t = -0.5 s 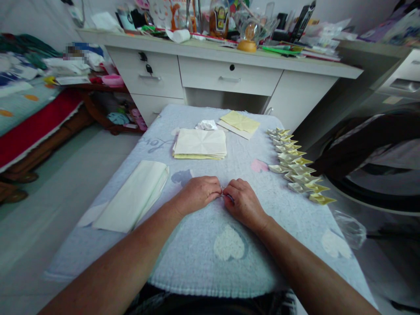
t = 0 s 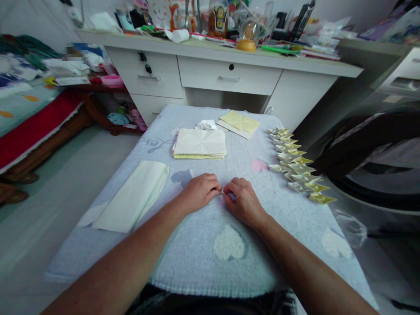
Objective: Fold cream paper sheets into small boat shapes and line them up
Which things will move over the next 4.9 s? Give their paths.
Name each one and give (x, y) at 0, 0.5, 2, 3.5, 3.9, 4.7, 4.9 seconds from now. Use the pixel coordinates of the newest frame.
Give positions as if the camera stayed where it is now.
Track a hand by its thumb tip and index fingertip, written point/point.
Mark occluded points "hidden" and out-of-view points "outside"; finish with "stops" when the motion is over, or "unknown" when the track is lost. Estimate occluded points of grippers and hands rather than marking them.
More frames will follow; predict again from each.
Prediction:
right hand: (226, 194)/(224, 195) (226, 191)/(225, 195) (223, 189)/(225, 192) (228, 189)/(228, 191) (223, 190)/(227, 191) (230, 191)/(229, 185) (229, 192)/(229, 187)

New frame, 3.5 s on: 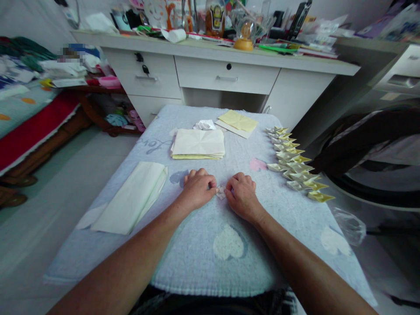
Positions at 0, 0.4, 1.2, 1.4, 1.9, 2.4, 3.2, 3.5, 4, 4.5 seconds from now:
small folded cream paper: (220, 192) (220, 192) (220, 192) (221, 192) (222, 191) (225, 185) stops
left hand: (216, 189)/(214, 190) (216, 189)/(214, 190) (218, 190)/(215, 188) (219, 191)/(216, 188) (220, 192)/(221, 188) (223, 187)/(222, 190) (223, 183)/(220, 188) (222, 184)/(221, 175) (223, 184)/(223, 185) (221, 183)/(220, 183)
right hand: (227, 189)/(227, 191) (222, 190)/(226, 191) (229, 190)/(228, 184) (228, 192)/(228, 186) (225, 193)/(226, 189) (225, 191)/(226, 189) (230, 186)/(231, 182) (229, 186)/(230, 187) (229, 186)/(228, 188) (226, 188)/(226, 185)

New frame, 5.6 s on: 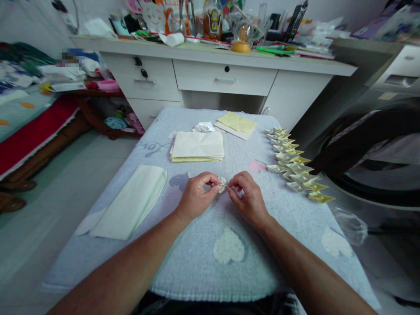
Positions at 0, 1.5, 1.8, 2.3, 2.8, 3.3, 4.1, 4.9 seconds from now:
small folded cream paper: (222, 184) (223, 184) (223, 185) (223, 184) (223, 185) (226, 186) (228, 191) (226, 185)
left hand: (221, 185)/(221, 186) (221, 186)/(221, 186) (222, 186)/(221, 186) (222, 185)/(220, 185) (225, 187)/(221, 177) (223, 186)/(220, 190) (226, 190)/(222, 190) (225, 187)/(221, 185)
right hand: (231, 189)/(228, 189) (227, 190)/(225, 192) (227, 188)/(225, 194) (231, 192)/(227, 193) (223, 190)/(227, 195) (226, 189)/(228, 195) (222, 195)/(227, 199) (223, 191)/(227, 191)

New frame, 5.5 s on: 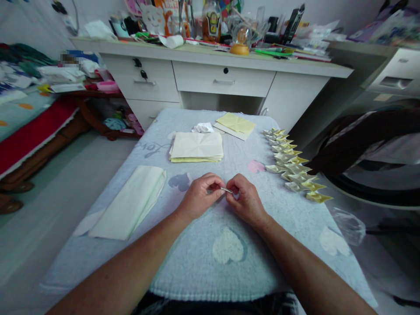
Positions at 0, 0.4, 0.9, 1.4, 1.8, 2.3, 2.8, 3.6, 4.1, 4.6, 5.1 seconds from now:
left hand: (222, 191)/(224, 190) (219, 191)/(223, 190) (219, 193)/(221, 195) (219, 194)/(219, 198) (219, 193)/(220, 197) (220, 191)/(220, 194) (219, 190)/(217, 194) (217, 189)/(214, 189) (220, 191)/(217, 187) (221, 191)/(220, 190) (220, 191)/(223, 190)

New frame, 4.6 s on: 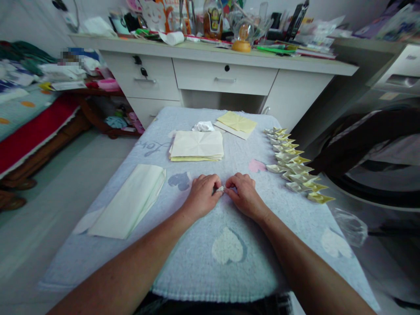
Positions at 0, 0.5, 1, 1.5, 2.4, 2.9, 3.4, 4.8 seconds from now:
right hand: (226, 189)/(226, 189) (226, 191)/(226, 188) (225, 188)/(225, 194) (226, 188)/(225, 193) (233, 189)/(234, 192) (232, 188)/(230, 189) (227, 186)/(228, 188) (227, 187)/(230, 191)

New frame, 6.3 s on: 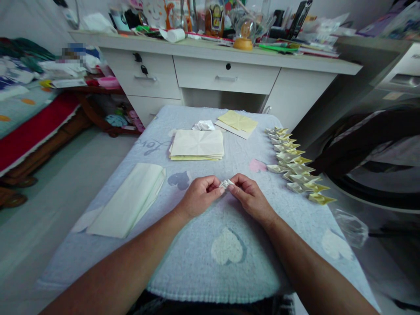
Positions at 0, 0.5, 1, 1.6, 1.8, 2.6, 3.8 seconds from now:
right hand: (229, 185)/(229, 190) (228, 187)/(230, 192) (227, 187)/(228, 192) (226, 188)/(228, 192) (225, 189)/(227, 192) (223, 189)/(229, 198) (219, 193)/(225, 202)

